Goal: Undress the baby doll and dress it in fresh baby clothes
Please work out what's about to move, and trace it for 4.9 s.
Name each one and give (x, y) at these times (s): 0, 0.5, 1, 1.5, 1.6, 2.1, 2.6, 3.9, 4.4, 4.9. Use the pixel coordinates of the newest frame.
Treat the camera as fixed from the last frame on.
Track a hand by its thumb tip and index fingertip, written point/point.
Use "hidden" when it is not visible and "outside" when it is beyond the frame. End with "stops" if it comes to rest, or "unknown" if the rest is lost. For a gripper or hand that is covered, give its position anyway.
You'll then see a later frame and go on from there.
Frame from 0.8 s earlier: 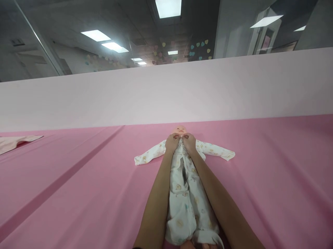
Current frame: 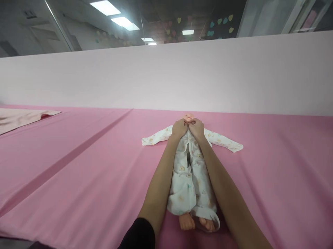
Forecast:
white patterned baby shirt: (188, 138) (191, 142) (192, 143) (191, 145) (192, 146) (192, 147) (192, 146) (197, 136) (206, 140) (212, 143)
left hand: (186, 124)/(188, 124) (187, 130)/(185, 133) (189, 129)/(187, 133) (189, 132)/(190, 134) (190, 134)/(191, 132) (187, 139)/(190, 131) (187, 136)/(192, 129) (189, 135)/(189, 127) (172, 128)/(172, 124) (186, 138)/(182, 134)
right hand: (190, 125)/(188, 123) (191, 132)/(190, 131) (191, 131)/(191, 128) (194, 134)/(193, 132) (194, 139)/(194, 139) (191, 141)/(195, 142) (192, 140)/(194, 141) (219, 119)/(217, 118) (216, 123)/(215, 121) unknown

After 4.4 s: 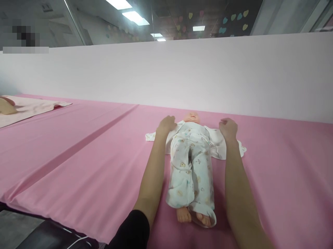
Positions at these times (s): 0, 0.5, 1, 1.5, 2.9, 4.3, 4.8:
white patterned baby pants: (191, 176) (190, 184) (193, 219) (196, 211) outside hidden outside
left hand: (176, 125)/(176, 121) (189, 136)/(185, 133) (185, 162)/(180, 149) (183, 161)/(184, 154) outside/(178, 190) unknown

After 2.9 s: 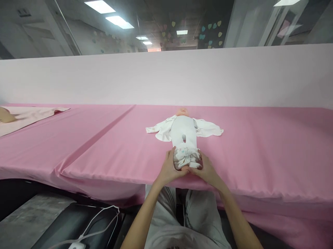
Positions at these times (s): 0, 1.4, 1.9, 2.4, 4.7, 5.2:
white patterned baby pants: (187, 158) (197, 227) (201, 240) outside hidden hidden
left hand: (188, 169)/(176, 146) (197, 237)/(200, 218) unknown

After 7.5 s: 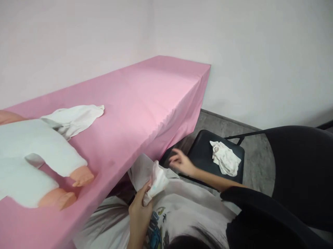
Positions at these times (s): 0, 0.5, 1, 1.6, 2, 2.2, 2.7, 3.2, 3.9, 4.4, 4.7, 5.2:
baby doll: (26, 149) (26, 149) (26, 149) (26, 149) (26, 149) (26, 149) (26, 149) (26, 149) (30, 158) (29, 151) (22, 157) (45, 155)
white patterned baby shirt: (68, 121) (68, 121) (68, 121) (68, 121) (68, 121) (68, 121) (68, 121) (65, 128) (70, 127) (10, 174) outside (83, 130)
white patterned baby pants: (157, 182) (160, 184) (158, 184) (191, 161) hidden hidden hidden hidden hidden hidden hidden hidden
crumpled white baby clothes: (226, 158) (223, 153) (212, 140) (210, 144) (210, 144) (210, 144) hidden hidden hidden hidden hidden hidden
left hand: (150, 196)/(150, 182) (151, 198)/(158, 188) (152, 196)/(155, 187) (167, 193)/(164, 179) (164, 198)/(163, 183) (165, 201)/(164, 186) unknown
right hand: (177, 163)/(177, 151) (223, 155)/(231, 159) (202, 144)/(210, 141) (201, 153)/(199, 154) unknown

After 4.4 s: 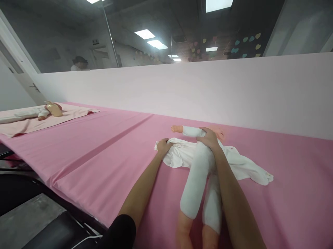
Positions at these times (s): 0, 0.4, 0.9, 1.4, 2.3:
baby doll: (206, 161) (201, 160) (200, 161) (199, 162) (189, 157)
white patterned baby shirt: (185, 154) (182, 154) (224, 162) stops
left hand: (171, 144)/(171, 142) (176, 135)/(177, 128) (181, 119)/(183, 116) (222, 151)/(223, 150) (212, 155)/(217, 151)
right hand: (198, 139)/(197, 130) (195, 140)/(193, 133) (222, 152)/(221, 149) (221, 149)/(225, 147) (239, 155)/(236, 151)

